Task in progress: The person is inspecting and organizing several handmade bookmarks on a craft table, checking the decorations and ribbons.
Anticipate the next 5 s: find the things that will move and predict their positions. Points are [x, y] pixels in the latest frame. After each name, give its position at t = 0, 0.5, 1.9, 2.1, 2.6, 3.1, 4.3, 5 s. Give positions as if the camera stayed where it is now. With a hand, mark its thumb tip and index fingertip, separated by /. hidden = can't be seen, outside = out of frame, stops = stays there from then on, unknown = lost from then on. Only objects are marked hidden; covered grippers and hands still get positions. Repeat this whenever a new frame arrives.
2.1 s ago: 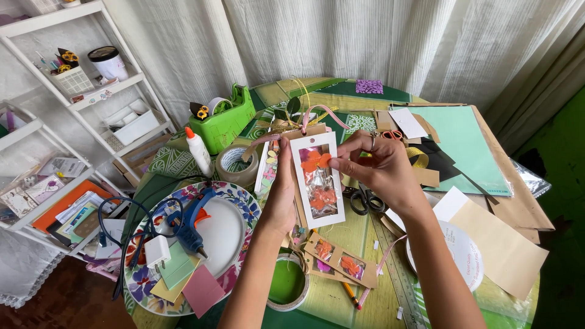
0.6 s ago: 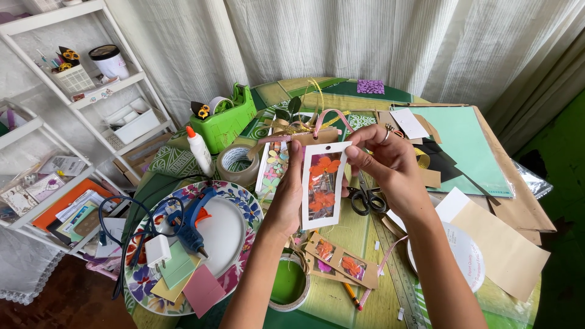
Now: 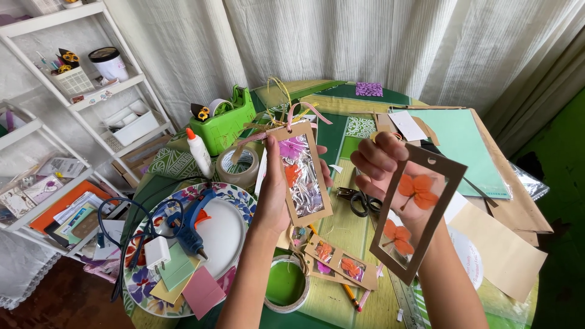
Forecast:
white-and-kraft window bookmark with orange flowers: [417, 213] [406, 247] [424, 222] [422, 222] [418, 222] [326, 190] [331, 199] [333, 198]
bunch of ribboned kraft bookmarks with foil window: [300, 174] [302, 174] [301, 175] [301, 175] [302, 174] [308, 174] [314, 189] [328, 196]
left hand: [268, 138]/[324, 149] [269, 139]/[327, 152] [270, 139]/[328, 152] [271, 139]/[327, 152] [273, 140]/[329, 153] [299, 146]/[333, 149] [352, 195]/[359, 183] [353, 191]/[362, 185]
right hand: [409, 160]/[403, 153] [399, 212]/[393, 219] [417, 169]/[425, 170] [411, 163]/[420, 171] [425, 171]/[410, 172] [342, 157]/[342, 160] [332, 163]/[336, 181] [336, 173]/[326, 174]

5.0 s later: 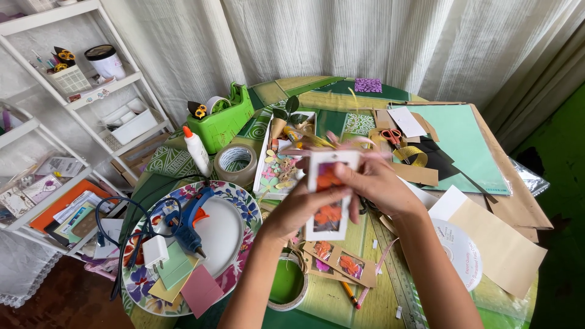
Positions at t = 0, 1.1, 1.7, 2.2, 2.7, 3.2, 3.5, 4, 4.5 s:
white-and-kraft window bookmark with orange flowers: [330, 196] [255, 162] [312, 189] [313, 184] [327, 170] [298, 161] [284, 175] [281, 189] [306, 249]
bunch of ribboned kraft bookmarks with foil window: [325, 194] [255, 166] [312, 187] [315, 189] [308, 178] [286, 172] [277, 174] [277, 193] [310, 242]
two-window kraft bookmark with orange flowers: [335, 257] [338, 257] [329, 197] [330, 193] [312, 180] [286, 172] [277, 172] [276, 191] [309, 237]
two-window kraft bookmark with purple flowers: [337, 271] [337, 271] [337, 271] [337, 271] [337, 271] [337, 271] [337, 271] [337, 270] [335, 230]
left hand: [350, 188]/[360, 182] [257, 139]/[271, 137] [311, 137]/[322, 137] [352, 186]/[361, 177] [331, 156]/[342, 162] [275, 143]/[298, 127] [261, 138]/[279, 134] [270, 157]/[285, 148] [301, 204]/[315, 211]
right hand: [333, 170]/[323, 171] [317, 241]/[310, 225] [327, 168]/[330, 151] [330, 156]/[337, 143] [324, 160]/[326, 164] [322, 198]/[325, 207] [319, 191]/[322, 206] [320, 274]/[324, 256] [338, 203]/[339, 204]

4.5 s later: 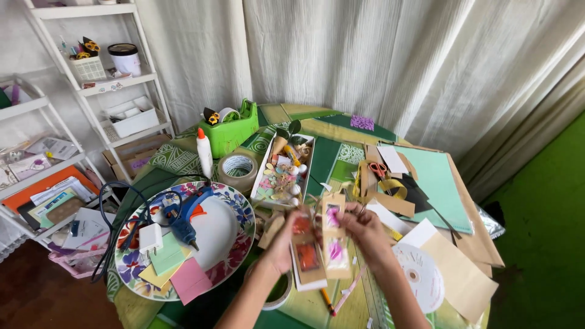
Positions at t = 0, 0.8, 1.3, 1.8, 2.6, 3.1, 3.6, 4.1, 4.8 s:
white-and-kraft window bookmark with orange flowers: [302, 256] [305, 277] [320, 267] [305, 276] [308, 275] [293, 258] hidden hidden hidden
bunch of ribboned kraft bookmarks with foil window: [305, 249] [305, 269] [312, 265] [305, 269] [307, 267] [297, 252] [296, 245] [291, 244] [289, 243]
two-window kraft bookmark with orange flowers: [305, 245] [309, 255] [312, 262] hidden hidden hidden hidden hidden hidden
two-window kraft bookmark with purple flowers: [335, 236] [319, 269] [362, 228] [318, 270] [319, 270] [302, 257] [304, 253] [301, 251] [294, 247]
left hand: [303, 213]/[313, 223] [288, 219]/[292, 225] [289, 221]/[330, 240] [294, 221]/[333, 241] [297, 224]/[300, 224] [308, 227]/[323, 229] [303, 222]/[320, 228] [301, 220]/[319, 225] [284, 211]/[310, 220]
right hand: [336, 217]/[336, 218] [323, 242]/[323, 241] [365, 217]/[359, 217] [327, 247]/[326, 238] [324, 248]/[323, 240] [334, 230]/[326, 233] [306, 275]/[326, 280] [297, 277]/[322, 283] [298, 296]/[298, 279]

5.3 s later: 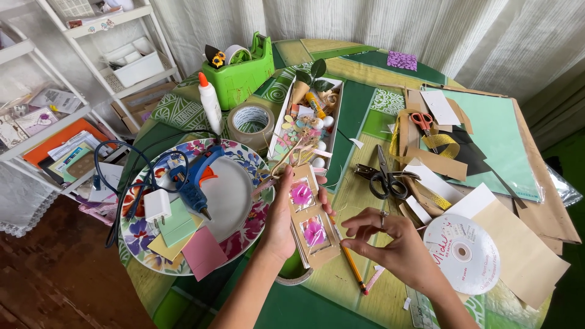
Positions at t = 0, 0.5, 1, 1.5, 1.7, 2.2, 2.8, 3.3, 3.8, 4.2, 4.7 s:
white-and-kraft window bookmark with orange flowers: hidden hidden [290, 207] [262, 195] [259, 205] [258, 203] stops
bunch of ribboned kraft bookmarks with foil window: [304, 218] [303, 216] [285, 207] [255, 197] [252, 207] [243, 207] stops
two-window kraft bookmark with orange flowers: hidden hidden [283, 205] [252, 195] [251, 201] [242, 201] stops
two-window kraft bookmark with purple flowers: [309, 215] [307, 212] [353, 170] [364, 163] [364, 165] [373, 166] [377, 172] [359, 177] [356, 179] [354, 186] [357, 178]
left hand: [287, 168]/[323, 181] [281, 167]/[316, 178] [289, 180]/[293, 176] [258, 178]/[246, 162] [256, 189]/[234, 176] [288, 178]/[285, 166] [352, 231]/[365, 223] [357, 236]/[367, 224] [358, 237]/[362, 225] [359, 239]/[363, 229] [355, 235]/[360, 221]
right hand: [344, 246]/[341, 233] [330, 248]/[335, 239] [361, 210]/[362, 211] [374, 204]/[375, 204] [374, 204]/[374, 204] [379, 207]/[383, 211] [396, 224]/[396, 212] [363, 230]/[370, 215] [361, 232]/[368, 219] [361, 232]/[370, 226] [363, 230]/[371, 219]

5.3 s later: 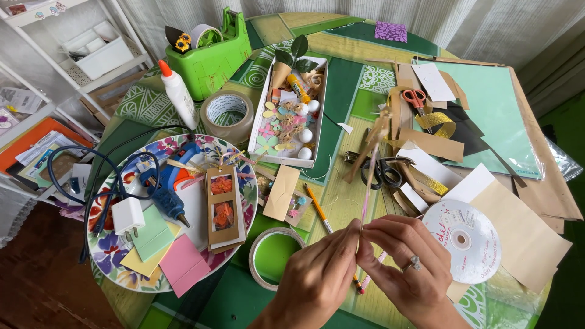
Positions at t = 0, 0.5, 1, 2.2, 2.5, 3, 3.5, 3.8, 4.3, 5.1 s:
two-window kraft bookmark with purple flowers: [371, 178] [401, 193] [369, 187] [343, 187] [345, 187] [331, 195] [349, 174] [350, 174] [380, 186] [352, 179]
left hand: [357, 246]/[358, 226] [353, 248]/[356, 232] [355, 248]/[361, 249] [353, 247]/[355, 236] [351, 245]/[354, 240] [353, 247]/[357, 245] [341, 236]/[352, 231] [355, 238]/[359, 224] [345, 232]/[351, 228] [346, 231]/[352, 234]
right hand: [356, 243]/[367, 233] [372, 231]/[381, 242] [355, 244]/[369, 246] [355, 240]/[366, 235] [362, 234]/[371, 232] [357, 239]/[360, 229] [350, 244]/[355, 220] [362, 229]/[362, 219] [365, 221]/[369, 229] [359, 236]/[360, 212]

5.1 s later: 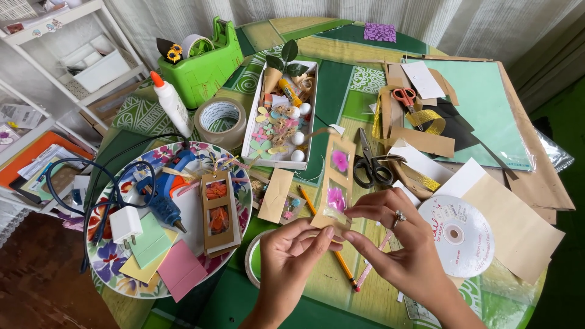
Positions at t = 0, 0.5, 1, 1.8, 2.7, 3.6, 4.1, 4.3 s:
two-window kraft bookmark with purple flowers: [337, 181] [344, 182] [333, 208] [343, 184] [349, 206] [334, 212] stops
yellow pencil: [327, 237] [327, 237] [327, 237] [327, 237] [327, 237] [308, 238] stops
left hand: [332, 232]/[340, 235] [336, 232]/[333, 230] [336, 234]/[333, 246] [337, 239]/[348, 232] [326, 229]/[338, 214] [333, 288]/[336, 255] [310, 249]/[332, 234] [308, 249]/[331, 232]
right hand: [345, 236]/[346, 213] [344, 228]/[345, 221] [362, 223]/[355, 220] [350, 238]/[341, 221] [368, 210]/[359, 202] [348, 240]/[342, 232] stops

